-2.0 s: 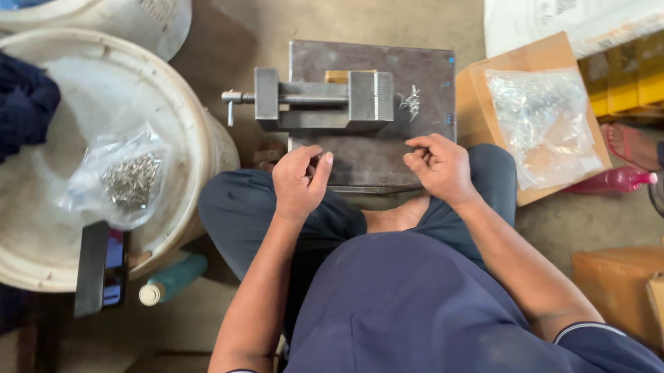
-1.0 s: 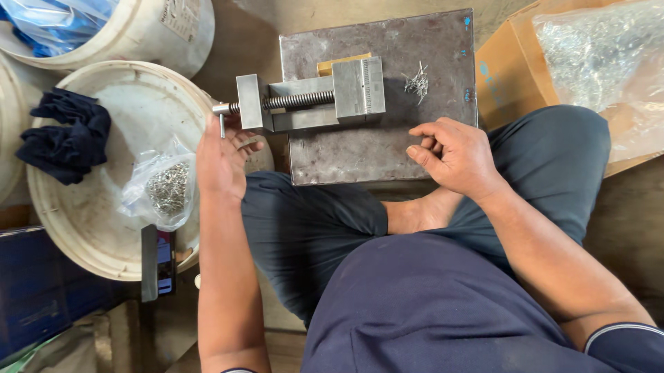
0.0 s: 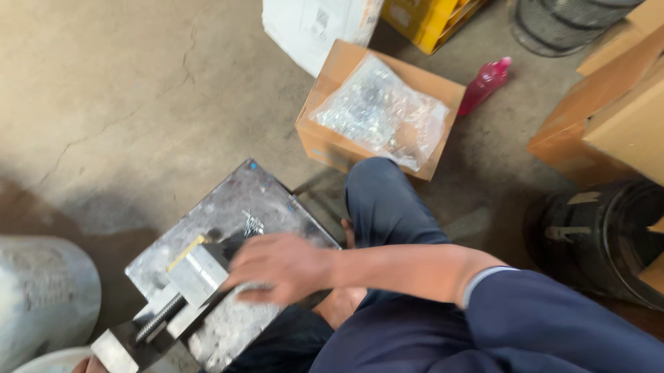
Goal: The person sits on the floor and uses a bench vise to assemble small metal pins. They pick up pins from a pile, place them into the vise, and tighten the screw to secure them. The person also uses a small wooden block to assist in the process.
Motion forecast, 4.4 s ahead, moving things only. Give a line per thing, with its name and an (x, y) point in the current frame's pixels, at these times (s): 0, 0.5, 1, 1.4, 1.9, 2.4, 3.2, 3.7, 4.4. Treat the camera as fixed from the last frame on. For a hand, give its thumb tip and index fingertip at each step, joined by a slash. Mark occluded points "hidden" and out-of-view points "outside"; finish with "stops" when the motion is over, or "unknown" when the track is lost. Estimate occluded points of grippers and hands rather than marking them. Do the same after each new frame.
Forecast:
steel bench vise: (166, 309) (192, 296) (196, 313) (181, 326) (197, 299) (196, 291) stops
small golden-brown block: (187, 252) hidden hidden hidden (211, 248) (192, 214) (187, 263) hidden hidden
right hand: (236, 304)/(225, 286) (209, 311)/(183, 268) (217, 329)/(186, 297) (200, 341)/(174, 291) (210, 238)/(190, 232) (207, 214)/(182, 213) (158, 215)/(198, 229) (154, 226)/(191, 236) (170, 246)/(208, 251)

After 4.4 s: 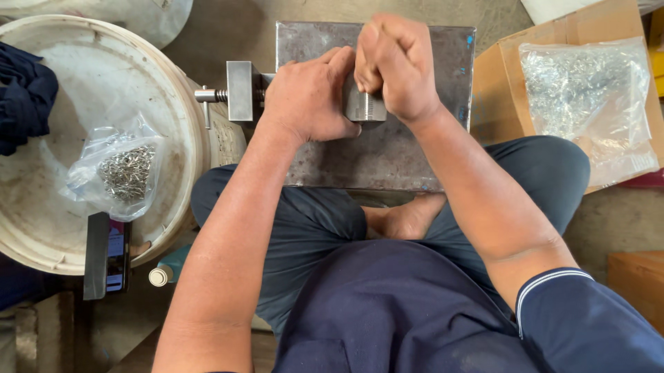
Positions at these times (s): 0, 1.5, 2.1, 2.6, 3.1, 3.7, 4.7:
small golden-brown block: hidden hidden hidden hidden hidden (429, 31) (481, 68)
left hand: (354, 128)/(346, 72) (359, 130)/(358, 59) (357, 130)/(355, 65) (356, 129)/(349, 67) (359, 129)/(352, 68) (367, 138)/(355, 64) (357, 75)/(372, 29)
right hand: (375, 22)/(380, 66) (371, 46)/(373, 80) (383, 67)/(376, 100) (411, 28)/(407, 80) (380, 3)/(383, 54) outside/(443, 8) (526, 38)/(493, 37)

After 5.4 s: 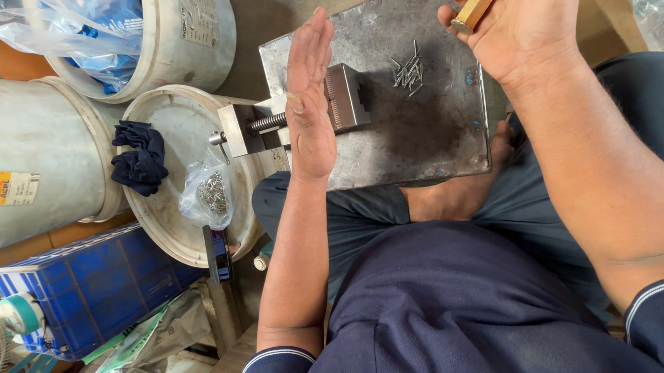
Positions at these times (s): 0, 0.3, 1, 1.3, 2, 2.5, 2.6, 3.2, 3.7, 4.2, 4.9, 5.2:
steel bench vise: (290, 116) (290, 116) (290, 116) (290, 116) (296, 100) (295, 108) (301, 102) (302, 95) (312, 80) (306, 95) (306, 95) (309, 87)
small golden-brown block: (479, 7) (476, 9) outside (301, 1) (290, 75) stops
left hand: (297, 109)/(308, 35) (297, 111)/(304, 38) (333, 191)/(289, 142) (230, 207)/(229, 201) (197, 155)/(201, 137) (205, 157)/(198, 118) (187, 149)/(177, 111) (171, 143)/(186, 109) (211, 105)/(215, 97) (198, 136)/(216, 122) (197, 127)/(220, 131) (202, 125)/(219, 123)

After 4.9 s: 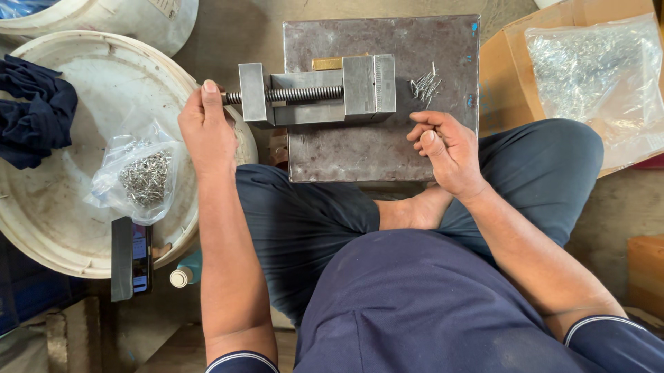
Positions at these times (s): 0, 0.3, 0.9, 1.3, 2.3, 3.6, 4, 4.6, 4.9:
bunch of small metal pins: (375, 83) (375, 83) (375, 83) (367, 123) (358, 148) hidden hidden hidden hidden
left hand: (209, 83)/(229, 97) (210, 84)/(221, 91) (328, 119)/(392, 135) (310, 109)/(385, 127) (346, 117)/(374, 126) (110, 195)/(139, 206) (360, 133)/(345, 158) (386, 134)/(369, 147) (387, 133)/(370, 145)
right hand: (424, 133)/(417, 116) (424, 130)/(416, 114) (365, 147)/(368, 43) (368, 163)/(362, 74) (438, 128)/(446, 94) (456, 105)/(448, 101) (441, 98)/(443, 91) (424, 105)/(431, 98) (423, 112)/(437, 102)

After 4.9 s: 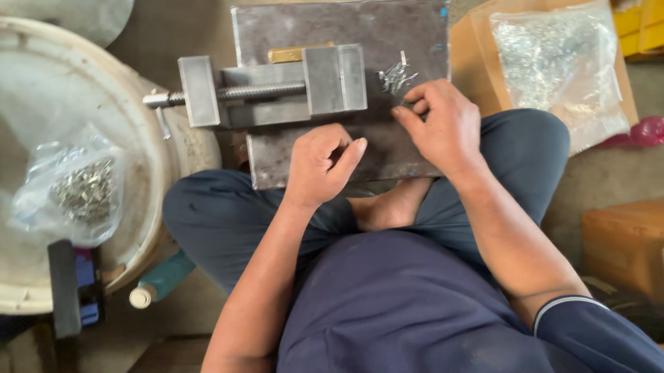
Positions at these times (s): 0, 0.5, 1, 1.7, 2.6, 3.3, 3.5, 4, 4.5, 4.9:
single small metal pin: hidden (388, 122) (374, 138) (391, 128) (384, 131) stops
left hand: (363, 141)/(346, 154) (368, 146)/(354, 142) (370, 148)/(367, 140) (122, 117)/(113, 85) (122, 99)/(154, 87) (72, 92)/(120, 73) (92, 88)/(139, 69) (70, 76)/(146, 69) (131, 24)/(158, 63) (158, 80)/(175, 80)
right hand: (398, 113)/(412, 102) (388, 114)/(401, 112) (381, 139)/(381, 135) (400, 126)/(400, 121) (393, 130)/(395, 126) stops

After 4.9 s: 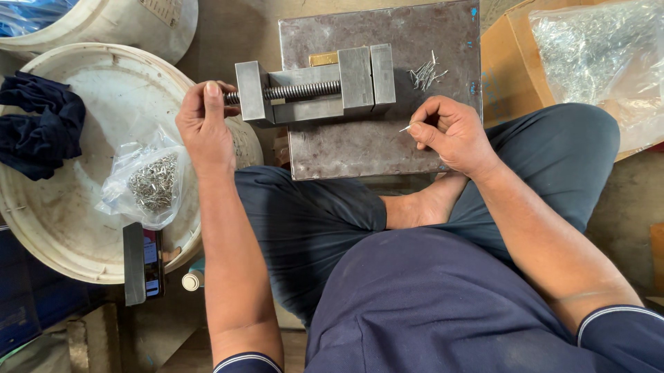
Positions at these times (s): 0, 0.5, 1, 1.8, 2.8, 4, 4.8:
steel bench vise: (313, 88) (310, 88) (312, 86) (314, 88) (300, 94) stops
single small metal pin: (405, 128) (403, 129) (404, 128) (404, 130) (344, 71) (353, 69) (353, 69)
left hand: (211, 84)/(224, 84) (218, 109)/(204, 93) (224, 99)/(226, 91) (210, 100)/(223, 96) (274, 165)/(267, 160) (355, 136)/(348, 127) (387, 142)/(389, 143)
right hand: (415, 128)/(417, 125) (412, 129)/(415, 124) (413, 128)/(416, 124) (413, 129)/(416, 126) (354, 72)/(359, 66) (450, 76)/(455, 61) (389, 129)/(393, 127)

